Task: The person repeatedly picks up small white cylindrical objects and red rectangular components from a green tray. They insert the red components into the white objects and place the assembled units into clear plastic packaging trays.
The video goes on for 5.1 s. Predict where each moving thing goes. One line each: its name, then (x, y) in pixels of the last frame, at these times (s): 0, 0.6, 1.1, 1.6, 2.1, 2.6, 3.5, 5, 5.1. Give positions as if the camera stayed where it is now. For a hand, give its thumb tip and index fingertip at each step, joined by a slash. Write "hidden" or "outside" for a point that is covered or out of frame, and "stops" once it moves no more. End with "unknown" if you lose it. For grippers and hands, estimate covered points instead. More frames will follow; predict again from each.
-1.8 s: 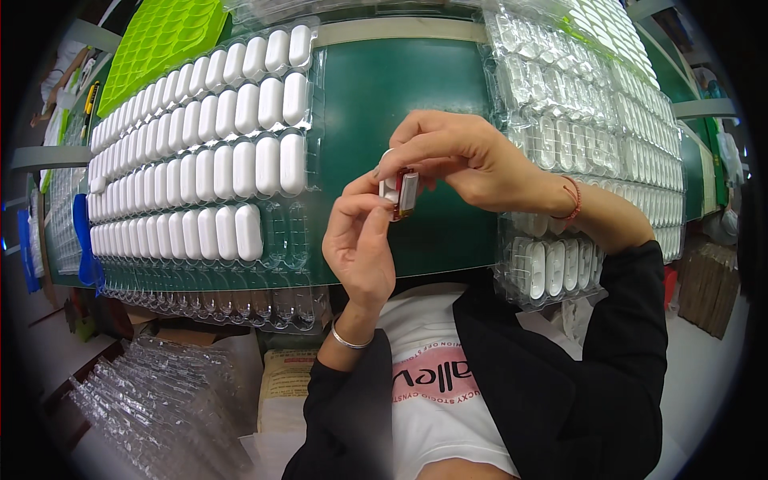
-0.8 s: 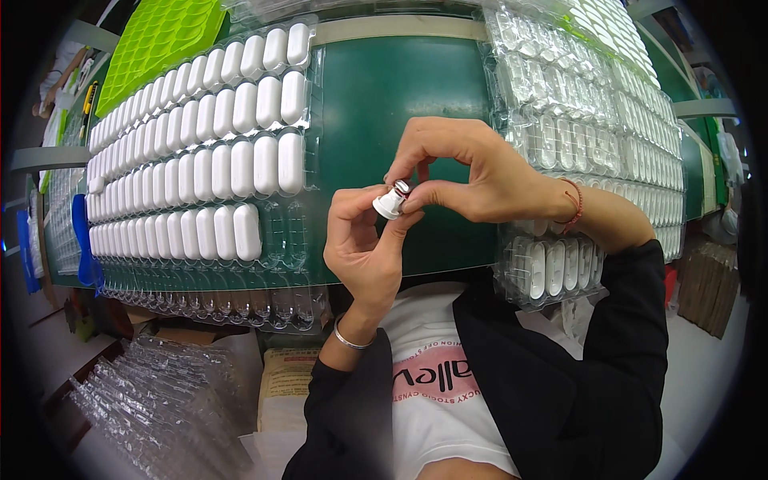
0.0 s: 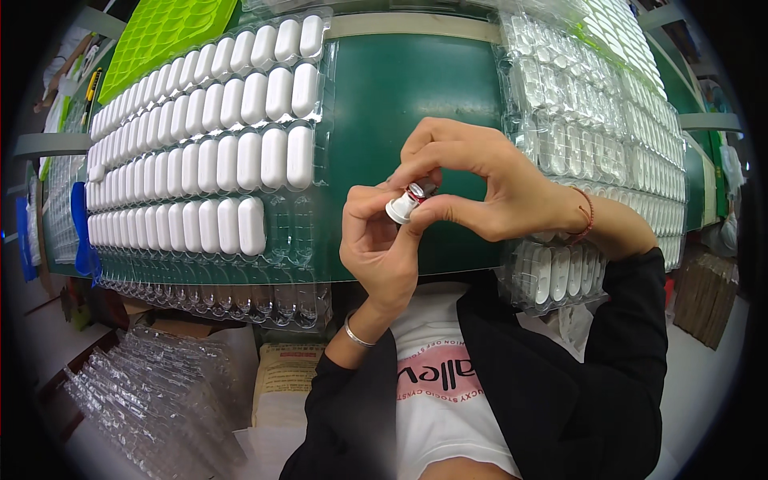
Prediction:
white earbud case insert with red circuit board and battery: (404, 204) (405, 199) (412, 212) (406, 211) (409, 246) (393, 250) (394, 244) stops
left hand: (426, 214)/(395, 195) (424, 206)/(402, 188) (430, 216)/(406, 199) (424, 220)/(401, 195) (418, 231)/(400, 218) (405, 236)/(375, 235) (409, 239)/(386, 220) (419, 253)/(385, 221) (418, 253)/(385, 221)
right hand: (422, 213)/(401, 181) (423, 205)/(410, 184) (436, 216)/(439, 194) (430, 217)/(432, 194) (434, 245)/(415, 223) (431, 253)/(396, 228) (430, 242)/(399, 232) (427, 245)/(405, 223) (427, 244)/(405, 224)

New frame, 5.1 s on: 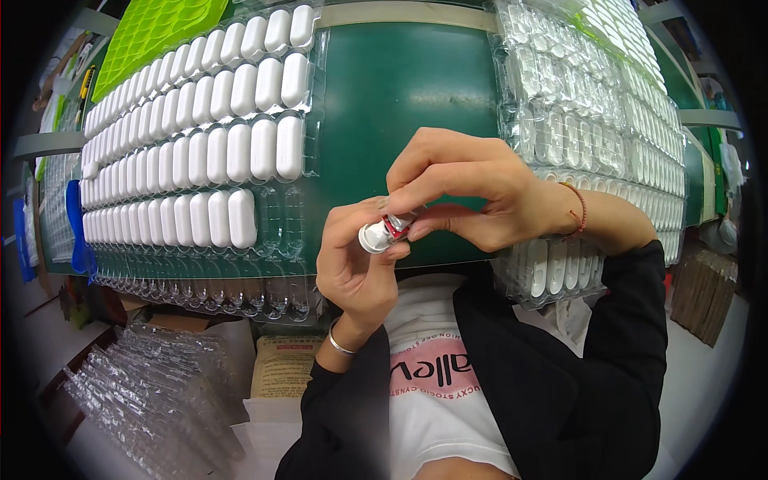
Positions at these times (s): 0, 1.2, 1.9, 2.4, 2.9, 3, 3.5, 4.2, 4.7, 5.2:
white earbud case insert with red circuit board and battery: hidden hidden outside outside outside outside (386, 177) (381, 182) (371, 189) (391, 211)
left hand: (408, 245)/(374, 212) (390, 241)/(358, 212) (414, 189)/(414, 168) (425, 197)/(429, 185) (422, 193)/(428, 184) (423, 192)/(428, 182) (374, 195)/(343, 137) (368, 203)/(351, 169) (394, 203)/(368, 174) (417, 219)/(380, 202)
right hand: (418, 236)/(394, 215) (414, 237)/(373, 210) unknown

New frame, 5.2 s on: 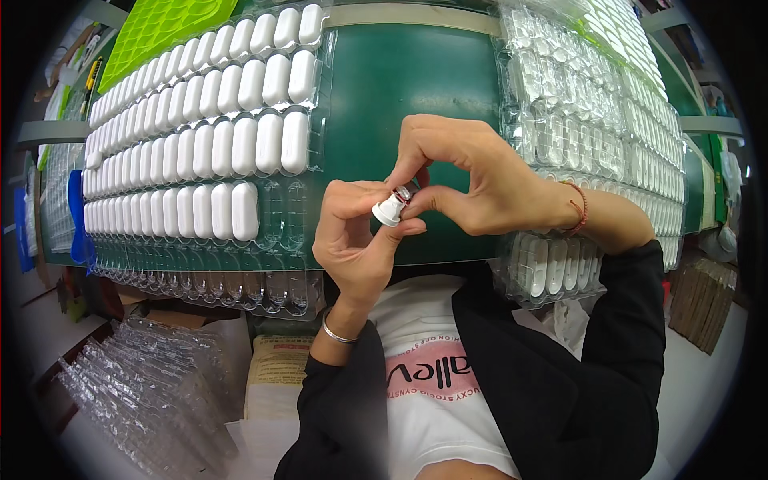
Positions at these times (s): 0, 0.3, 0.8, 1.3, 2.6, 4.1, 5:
white earbud case insert with red circuit board and battery: (394, 205) (382, 193) (371, 189) (369, 195) (373, 203) hidden hidden
left hand: (419, 215)/(383, 196) (394, 202)/(363, 183) (390, 198)/(359, 172) (393, 204)/(364, 177) (387, 209)/(361, 182) (397, 180)/(393, 155) (402, 192)/(416, 188)
right hand: (414, 200)/(404, 186) (406, 194)/(404, 174) (403, 170)/(385, 150) (409, 184)/(384, 176) (406, 194)/(369, 163) unknown

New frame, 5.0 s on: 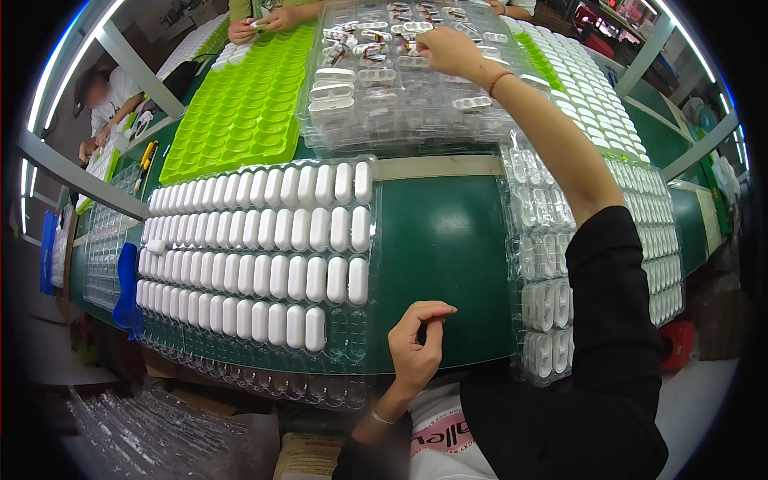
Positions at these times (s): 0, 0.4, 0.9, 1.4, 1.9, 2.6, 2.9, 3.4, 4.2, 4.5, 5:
white earbud case insert with red circuit board and battery: hidden hidden (460, 54) (432, 302) (431, 316) (433, 331) (431, 329) (424, 336) (424, 335) (422, 332) (373, 97)
left hand: (436, 315)/(447, 311) (437, 315)/(449, 312) (438, 313)/(450, 310) (427, 321)/(402, 295) (431, 330)/(414, 309) (444, 338)/(425, 319) (431, 344)/(411, 323) (434, 351)/(410, 322) (426, 356)/(402, 325) (426, 352)/(403, 321) (432, 315)/(432, 305)
right hand: (427, 55)/(423, 51) (468, 69)/(463, 62) (455, 54)/(459, 42) (442, 309)/(434, 287) (442, 327)/(428, 307) (452, 329)/(440, 323) (447, 330)/(432, 319) (451, 333)/(431, 330) (448, 331)/(426, 323) (445, 325)/(422, 318) (391, 88)/(382, 98)

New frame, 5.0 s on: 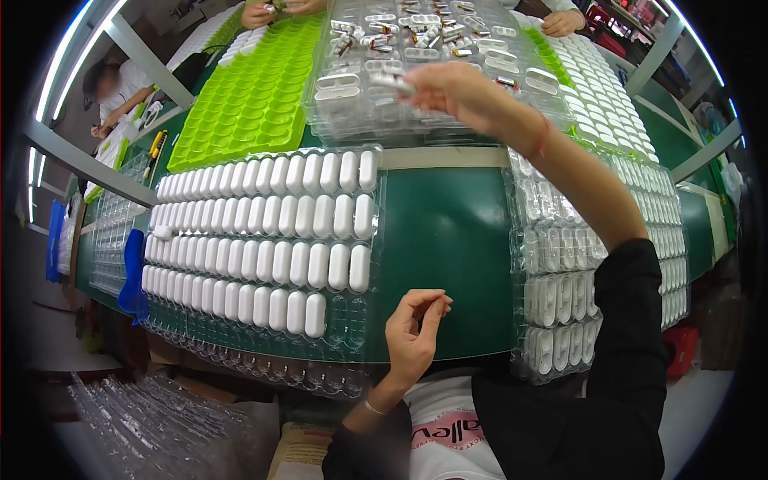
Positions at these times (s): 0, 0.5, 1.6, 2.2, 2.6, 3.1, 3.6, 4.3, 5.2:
white earbud case insert with red circuit board and battery: (421, 53) (428, 38) (444, 293) (448, 300) (451, 311) (448, 312) (452, 314) (441, 307) (434, 312)
left hand: (438, 303)/(439, 293) (451, 303)/(456, 296) (434, 309)/(426, 283) (454, 317)/(434, 295) (453, 317)/(442, 303) (457, 320)/(443, 306) (468, 321)/(447, 309) (458, 314)/(430, 302) (457, 318)/(430, 302)
right hand: (410, 74)/(400, 83) (436, 45)/(433, 37) (463, 304)/(446, 285) (460, 306)/(449, 288) (459, 310)/(458, 298) (456, 313)/(458, 299) (468, 309)/(464, 302) (456, 294)/(462, 273) (465, 300)/(448, 297)

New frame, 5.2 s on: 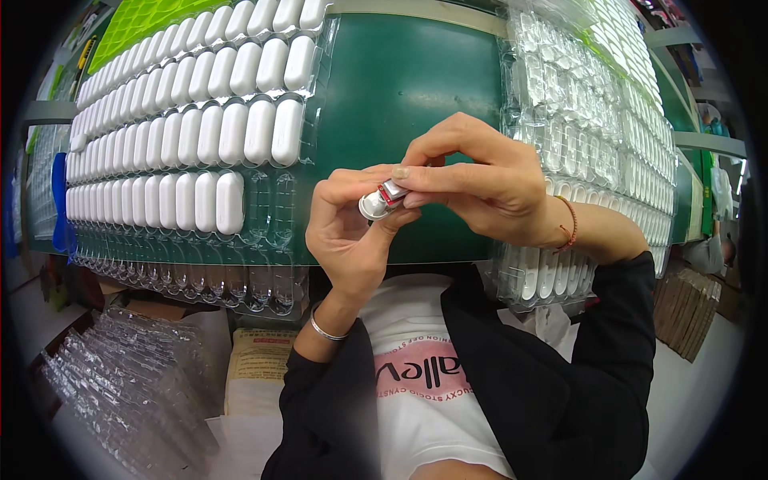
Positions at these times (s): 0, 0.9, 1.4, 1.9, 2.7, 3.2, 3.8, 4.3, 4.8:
white earbud case insert with red circuit board and battery: (383, 200) (385, 198) (394, 139) hidden hidden hidden hidden hidden hidden
white oval earbud case shell: (229, 202) (229, 202) (229, 202) (229, 202) (229, 202) (229, 202) (229, 202) (213, 207) (422, 230)
left hand: (417, 211)/(377, 185) (399, 221)/(365, 162) (406, 186)/(374, 141) (398, 184)/(398, 163) (410, 192)/(425, 189) (410, 189)/(423, 185) (378, 216)/(389, 208) (217, 211)/(193, 189) (414, 241)/(412, 203)
right hand: (429, 185)/(405, 177) (417, 202)/(400, 181) (423, 136)/(412, 116) unknown

